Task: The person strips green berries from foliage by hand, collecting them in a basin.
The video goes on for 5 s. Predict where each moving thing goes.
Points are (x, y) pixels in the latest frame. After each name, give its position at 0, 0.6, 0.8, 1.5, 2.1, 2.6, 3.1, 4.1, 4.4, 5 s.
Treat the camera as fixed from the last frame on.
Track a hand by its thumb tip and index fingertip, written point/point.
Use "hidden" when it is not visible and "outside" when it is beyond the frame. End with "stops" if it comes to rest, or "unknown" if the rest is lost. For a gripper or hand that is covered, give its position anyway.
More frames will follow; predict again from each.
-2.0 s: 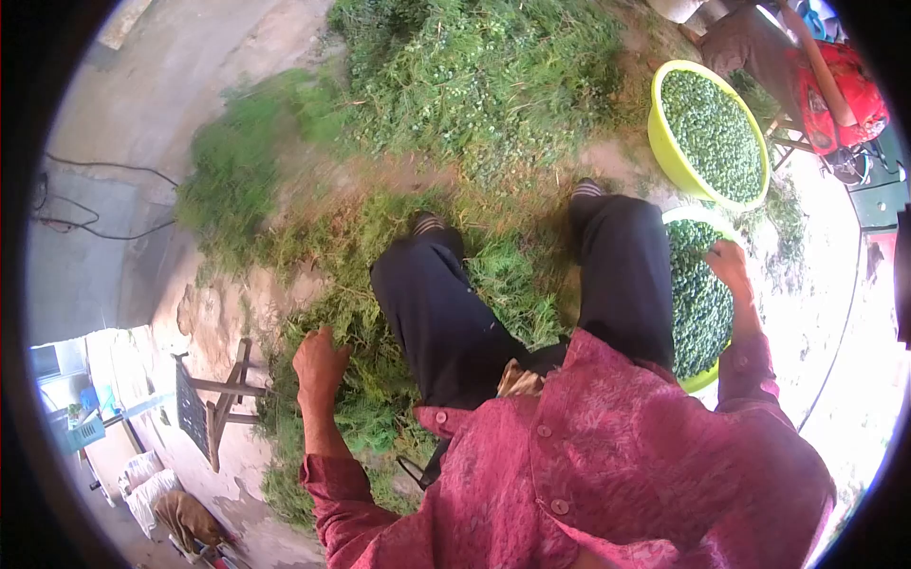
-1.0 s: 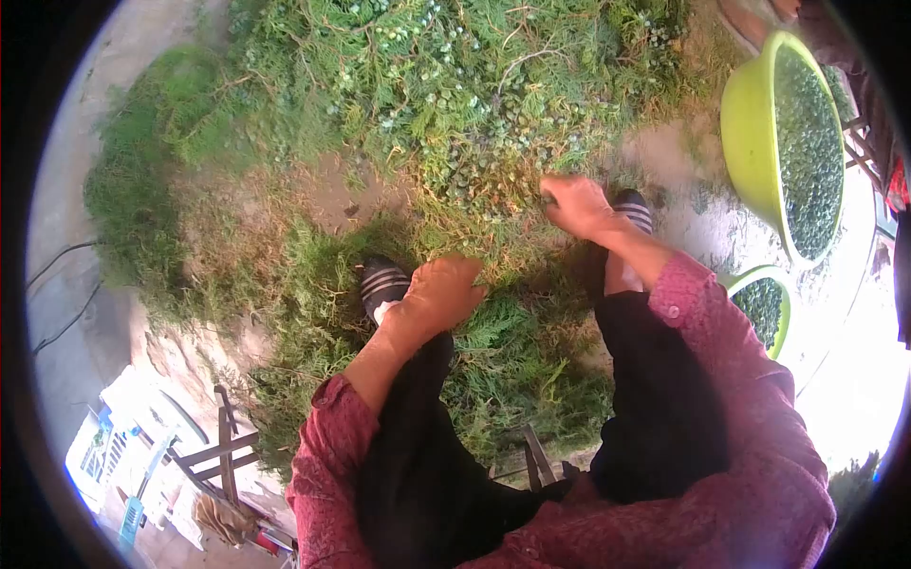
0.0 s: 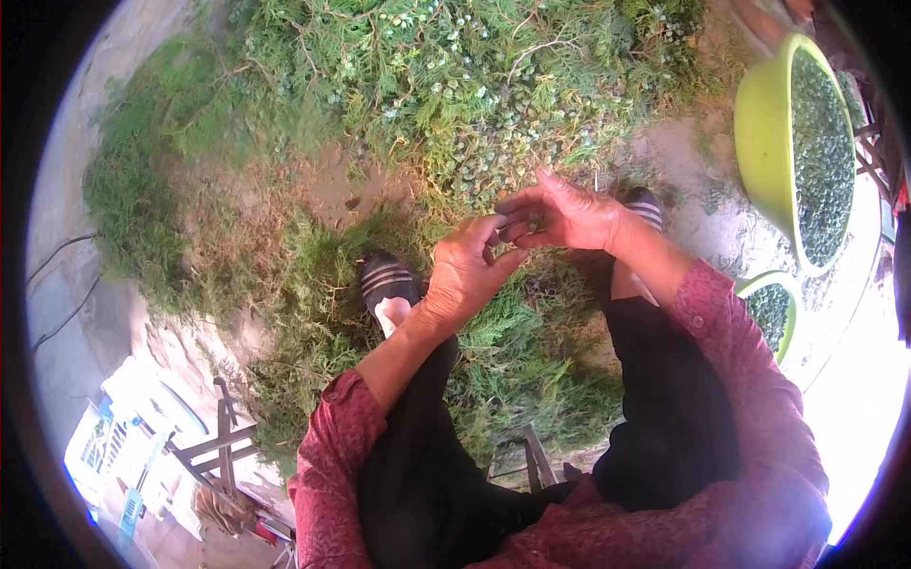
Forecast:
handful of green berries: (532, 223) (524, 233) (521, 236) (551, 196) (572, 216) hidden hidden hidden (558, 224) (553, 179)
left hand: (518, 254)/(504, 220) (520, 239)/(518, 233) (511, 234)/(511, 233) (507, 335)/(516, 310) (510, 318)/(510, 293) (510, 318)/(509, 294) (509, 319)/(508, 297) stops
right hand: (539, 167)/(503, 210) (527, 190)/(490, 233) (529, 198)/(504, 228) (544, 206)/(545, 199) (561, 203)/(561, 204) (544, 215)/(544, 203) (548, 210)/(551, 213) (528, 217)/(523, 206) (552, 225)/(559, 232) (543, 186)/(545, 179)

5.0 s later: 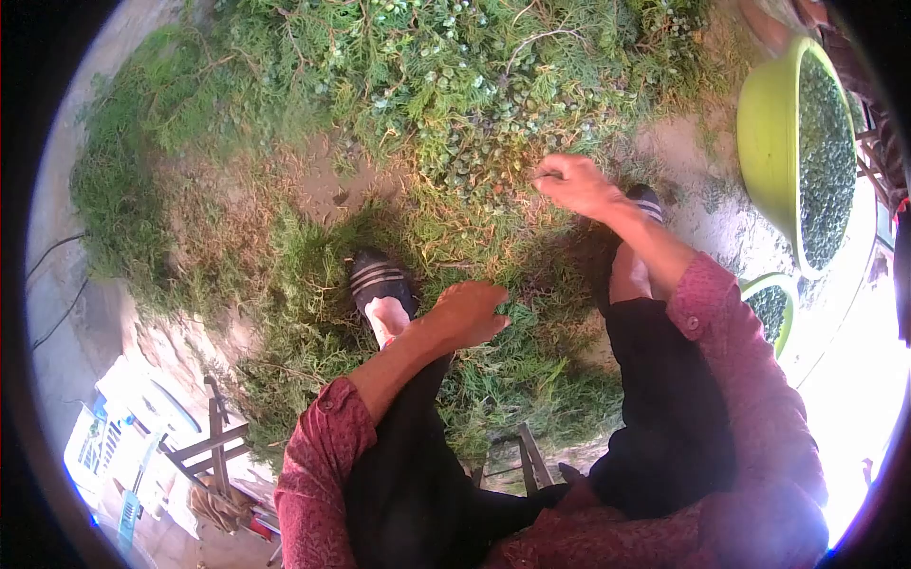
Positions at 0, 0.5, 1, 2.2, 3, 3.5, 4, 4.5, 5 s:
handful of green berries: (552, 175) (530, 161) hidden (535, 194) (549, 189) (559, 186) (548, 222) (721, 276) hidden
left hand: (503, 323)/(499, 302) (502, 325)/(497, 305) (503, 324)/(498, 305) (497, 323)/(493, 304) (472, 239)/(458, 233) (461, 238)/(459, 232) (504, 238)/(502, 226) (519, 273)/(522, 250) (503, 287)/(504, 269)
right hand: (542, 182)/(544, 174) (522, 169)/(520, 158) (504, 182)/(510, 174) (520, 210)/(517, 200) (490, 216)/(486, 206) (539, 201)/(540, 200) (536, 207)/(531, 211) (718, 255)/(712, 252) (671, 231)/(673, 198)

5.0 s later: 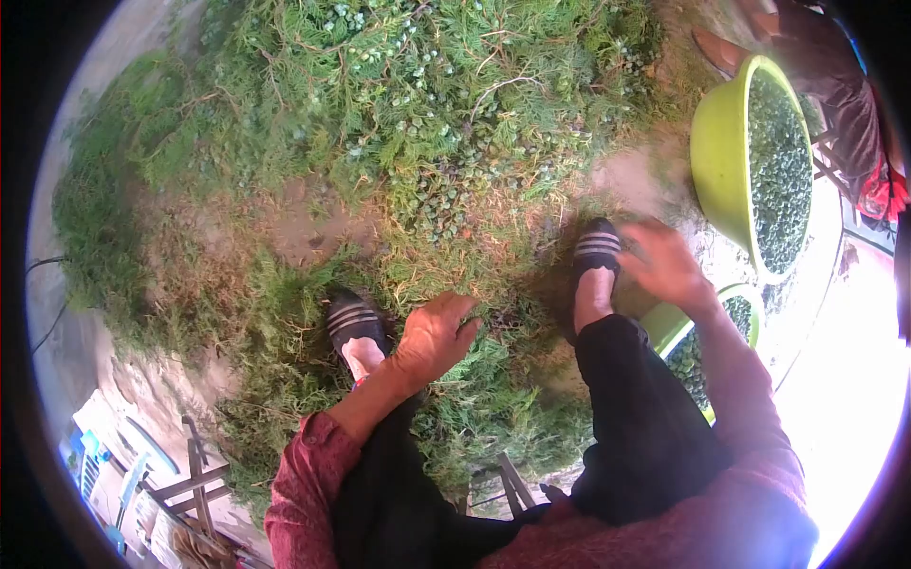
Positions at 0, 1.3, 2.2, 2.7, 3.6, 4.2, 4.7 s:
handful of green berries: hidden hidden hidden hidden (539, 209) (521, 223) (540, 246)
left hand: (474, 322)/(473, 305) (492, 314)/(510, 277) (487, 363)/(503, 329) (496, 356)/(509, 321) (497, 354)/(510, 321) (497, 356)/(509, 322) (498, 324)/(499, 288)
right hand: (627, 258)/(628, 228) (564, 247)/(560, 233) (544, 234)/(545, 226) (540, 219)/(539, 218) (521, 219)/(528, 212) (509, 234)/(508, 227) (532, 228)/(529, 235)

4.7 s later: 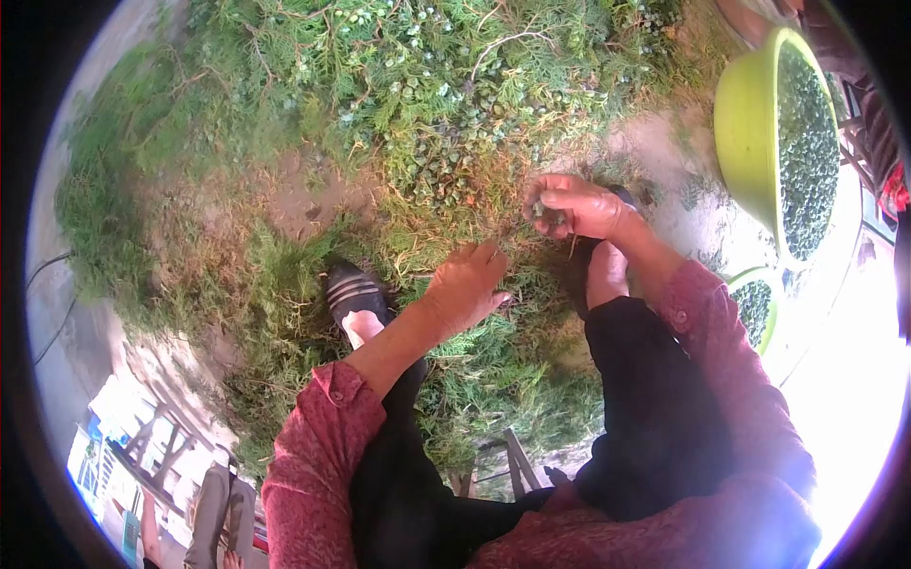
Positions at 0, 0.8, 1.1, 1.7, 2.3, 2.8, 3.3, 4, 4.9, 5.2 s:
handful of green berries: (548, 215) (552, 202) (545, 199) (530, 191) hidden hidden hidden hidden hidden hidden
left hand: (502, 299)/(504, 260) (504, 322)/(510, 285) (505, 323)/(512, 287) (498, 234)/(479, 205) (513, 284)/(503, 279) (520, 304)/(508, 294) (514, 311)/(500, 301) (494, 317)/(480, 307) (480, 307)/(468, 290) (440, 255)/(446, 213)
right hand: (538, 195)/(537, 202) (543, 176)/(542, 184) (516, 175)/(526, 173) (554, 135)/(499, 168) (536, 223)/(528, 222) (552, 169)/(553, 161) (531, 166)/(533, 156) (747, 352)/(755, 331) (467, 211)/(466, 196) (486, 249)/(481, 235)

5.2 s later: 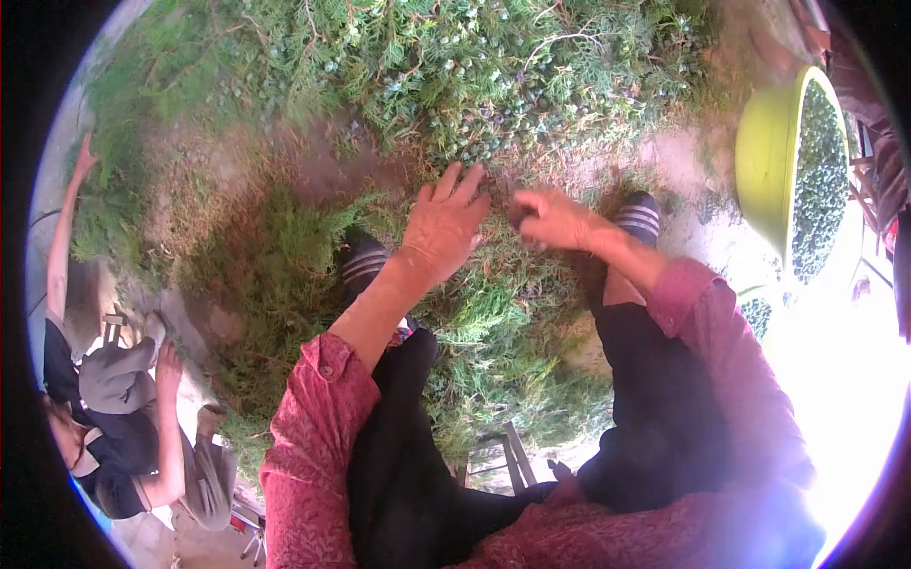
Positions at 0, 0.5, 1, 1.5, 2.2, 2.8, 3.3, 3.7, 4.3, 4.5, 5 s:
handful of green berries: hidden hidden (524, 209) (546, 212) (539, 217) (546, 227) (523, 220) (522, 225) (517, 214) (513, 222) (515, 223)
left hand: (473, 237)/(485, 197) (440, 260)/(447, 220) (468, 203)/(467, 185) (464, 196)/(465, 188) (483, 197)/(472, 194) (474, 219)/(469, 206) (517, 231)/(513, 217) (457, 194)/(450, 188) (484, 219)/(476, 206) (497, 227)/(490, 205) (434, 196)/(425, 183)
right hand: (521, 236)/(516, 223) (501, 198)/(488, 186) (504, 186)/(500, 196) (536, 190)/(528, 201) (523, 188)/(523, 206) (532, 203)/(532, 226) (515, 182)/(508, 206) (507, 195)/(507, 217) (512, 180)/(503, 200) (501, 198)/(497, 219) (496, 200)/(498, 222)

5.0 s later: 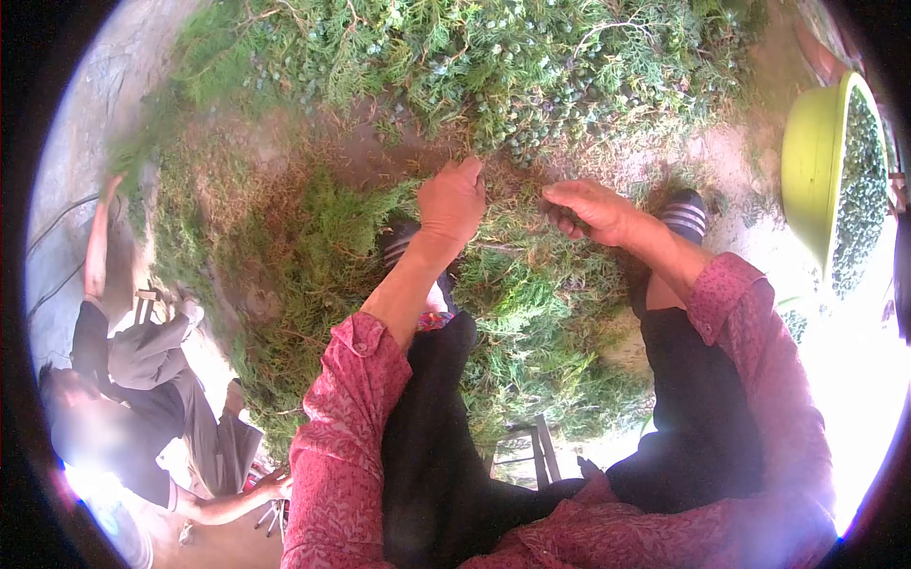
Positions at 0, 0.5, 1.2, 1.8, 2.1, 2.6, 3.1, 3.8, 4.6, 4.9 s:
handful of green berries: (562, 215) (560, 194) (562, 225) (556, 216) (553, 211) (567, 224) (570, 219) (567, 218) (584, 218) (597, 216)
left hand: (480, 183)/(471, 169) (560, 223)/(549, 191) (543, 233)/(542, 227) (481, 194)/(474, 186) (533, 224)/(530, 213) (489, 192)/(491, 181) (477, 181)/(468, 164) (469, 185)/(458, 171) (528, 172)/(522, 151) (503, 167)/(504, 154)
right hand: (544, 190)/(545, 212) (558, 157)/(538, 174) (541, 199)/(537, 206) (547, 205)/(551, 217) (541, 183)/(532, 200) (545, 201)/(545, 212) (553, 193)/(549, 215) (551, 194)/(549, 211) (575, 197)/(568, 206) (589, 193)/(580, 211)

